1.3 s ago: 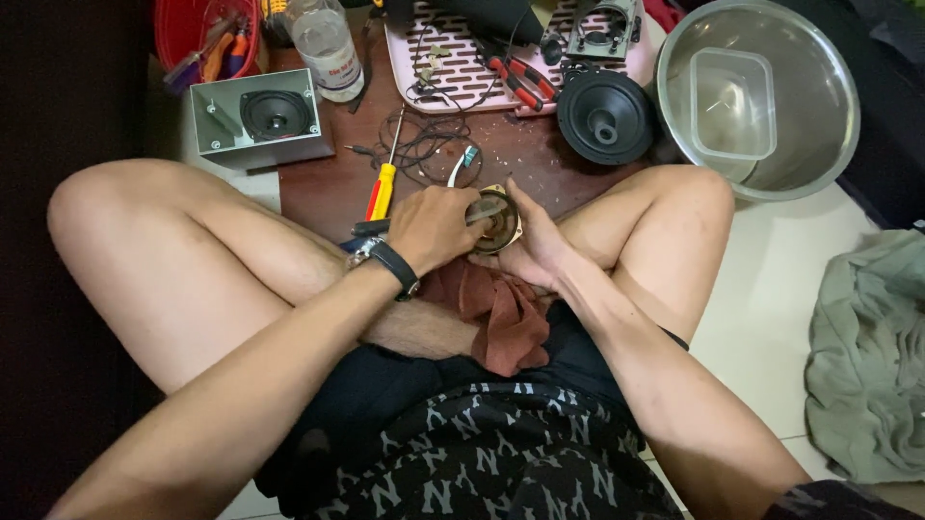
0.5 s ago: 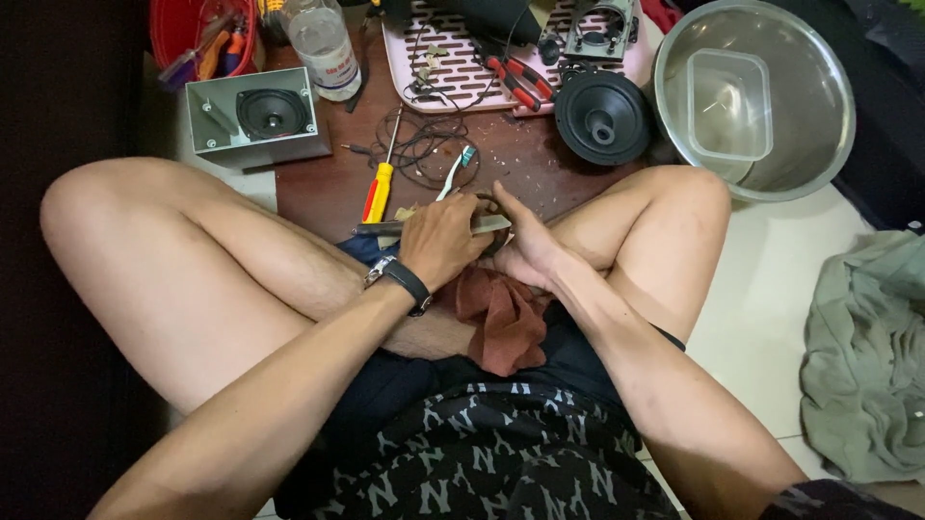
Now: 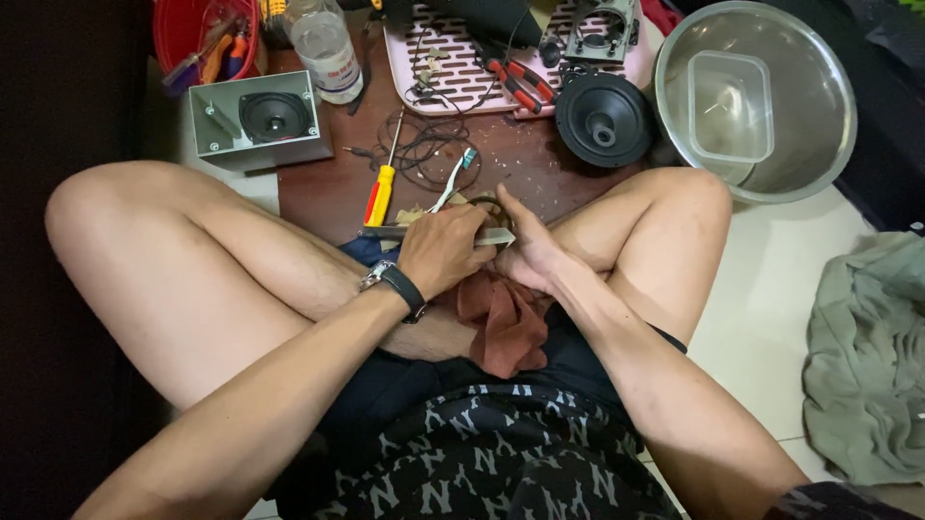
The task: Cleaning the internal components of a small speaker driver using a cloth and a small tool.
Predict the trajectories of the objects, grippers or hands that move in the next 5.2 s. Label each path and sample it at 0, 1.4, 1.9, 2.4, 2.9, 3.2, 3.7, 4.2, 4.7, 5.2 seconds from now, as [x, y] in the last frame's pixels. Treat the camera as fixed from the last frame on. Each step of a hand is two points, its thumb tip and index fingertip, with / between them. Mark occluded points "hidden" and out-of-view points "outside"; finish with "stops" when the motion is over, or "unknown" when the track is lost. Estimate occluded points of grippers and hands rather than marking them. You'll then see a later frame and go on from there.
small brass speaker driver frame: [488, 224] [510, 205] [494, 212] [500, 210] [498, 215] [498, 216] [489, 224] [495, 217] [507, 212] [508, 210]
slim metal utility knife: [438, 234] [404, 238] hidden hidden hidden hidden hidden hidden hidden [398, 47]
left hand: [497, 243]/[483, 227] [458, 228]/[437, 220] [432, 170]/[427, 182] [499, 215]/[484, 223] [499, 230]/[486, 238] [483, 222]/[468, 222] [469, 206]/[457, 206] [460, 197]/[451, 204] [452, 191]/[446, 195] [449, 80]/[430, 42]
right hand: [498, 187]/[470, 210] [534, 167]/[497, 193] [516, 180]/[481, 192] [522, 176]/[493, 183] [524, 177]/[495, 189] [524, 173]/[486, 201] [495, 179]/[473, 206] [517, 178]/[482, 200] [532, 183]/[496, 189] [538, 182]/[492, 189]

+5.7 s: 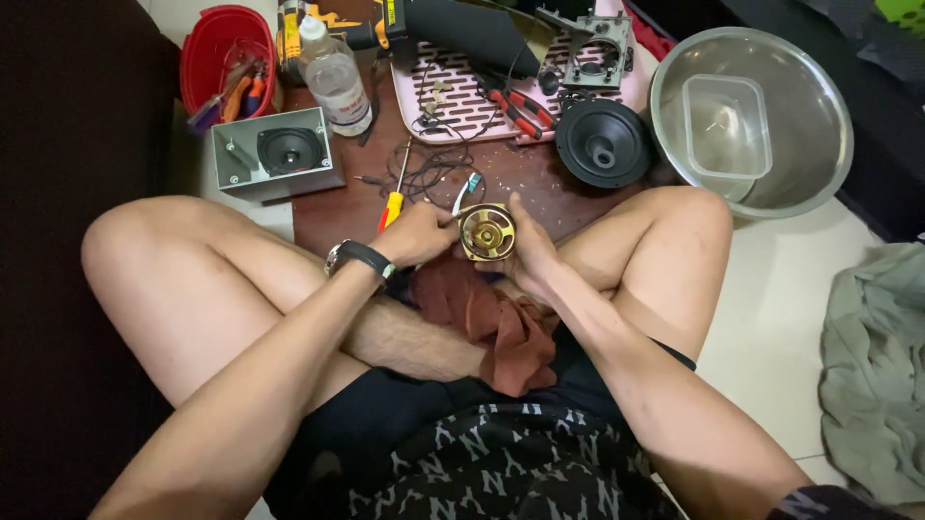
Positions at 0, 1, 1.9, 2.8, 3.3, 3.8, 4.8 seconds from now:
small brass speaker driver frame: [486, 233] [478, 250] [482, 247] [479, 239] [469, 228] [482, 232] [481, 244]
left hand: [462, 232]/[461, 242] [464, 246]/[463, 247] [465, 253]/[463, 250] [459, 242]/[453, 239] [456, 241]/[445, 231] [475, 249]/[466, 238] [477, 246]/[460, 241]
right hand: [513, 195]/[488, 215] [473, 254]/[470, 242] [482, 235]/[487, 233] [501, 228]/[504, 224] [485, 234]/[491, 222] [479, 220]/[483, 219] [492, 224]/[500, 229]

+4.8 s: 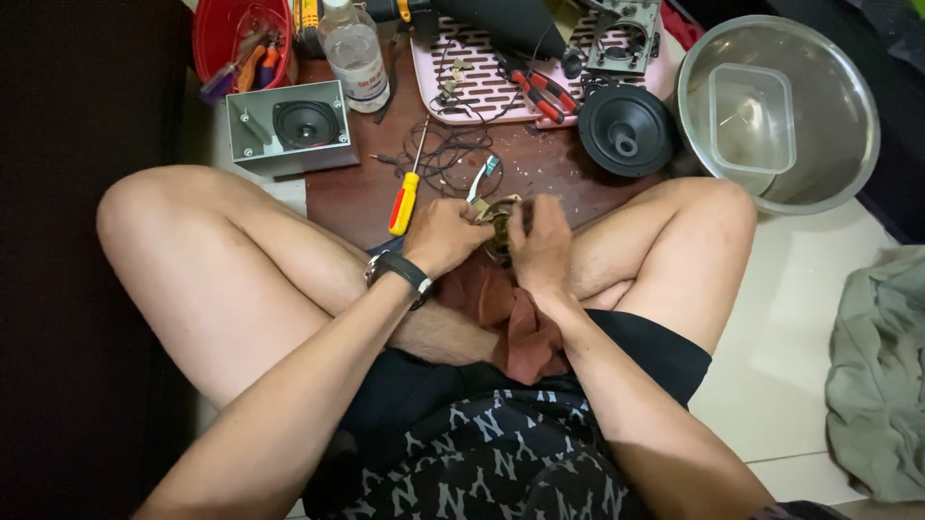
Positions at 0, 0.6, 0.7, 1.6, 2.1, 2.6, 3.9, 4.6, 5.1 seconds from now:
small brass speaker driver frame: [502, 230] [505, 217] [505, 220] [507, 222] [511, 224] [502, 208] [504, 217] [497, 214] [497, 211]
left hand: [498, 231]/[479, 226] [490, 227]/[475, 215] [495, 234]/[485, 221] [493, 214]/[489, 215] [497, 218]/[494, 220] [483, 198]/[479, 204] [486, 219]/[481, 216] [477, 198]/[474, 208] [477, 199]/[475, 212]
right hand: [513, 210]/[522, 214] [503, 213]/[512, 208] [504, 212]/[514, 209] [500, 223]/[505, 218] [517, 213]/[523, 213] [525, 202]/[535, 197] [515, 215]/[522, 216] stops

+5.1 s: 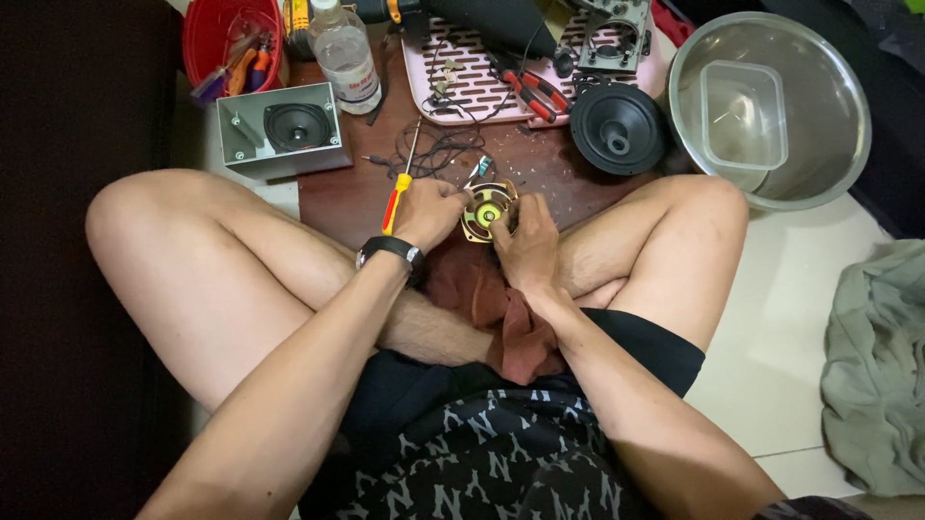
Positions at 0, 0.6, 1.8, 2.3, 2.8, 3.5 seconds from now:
small brass speaker driver frame: [488, 211] [488, 209] [512, 196] [524, 217] [517, 222] [517, 226]
slim metal utility knife: hidden hidden hidden hidden [437, 305] [411, 277]
left hand: [468, 199]/[467, 212] [460, 200]/[462, 211] [491, 176]/[488, 182] [533, 135]/[457, 113] [498, 203]/[492, 214] [503, 236]/[492, 247]
right hand: [505, 220]/[513, 220] [511, 213]/[521, 211] [560, 150]/[487, 182] [558, 178]/[493, 205] [543, 177]/[493, 209] [536, 190]/[510, 210]

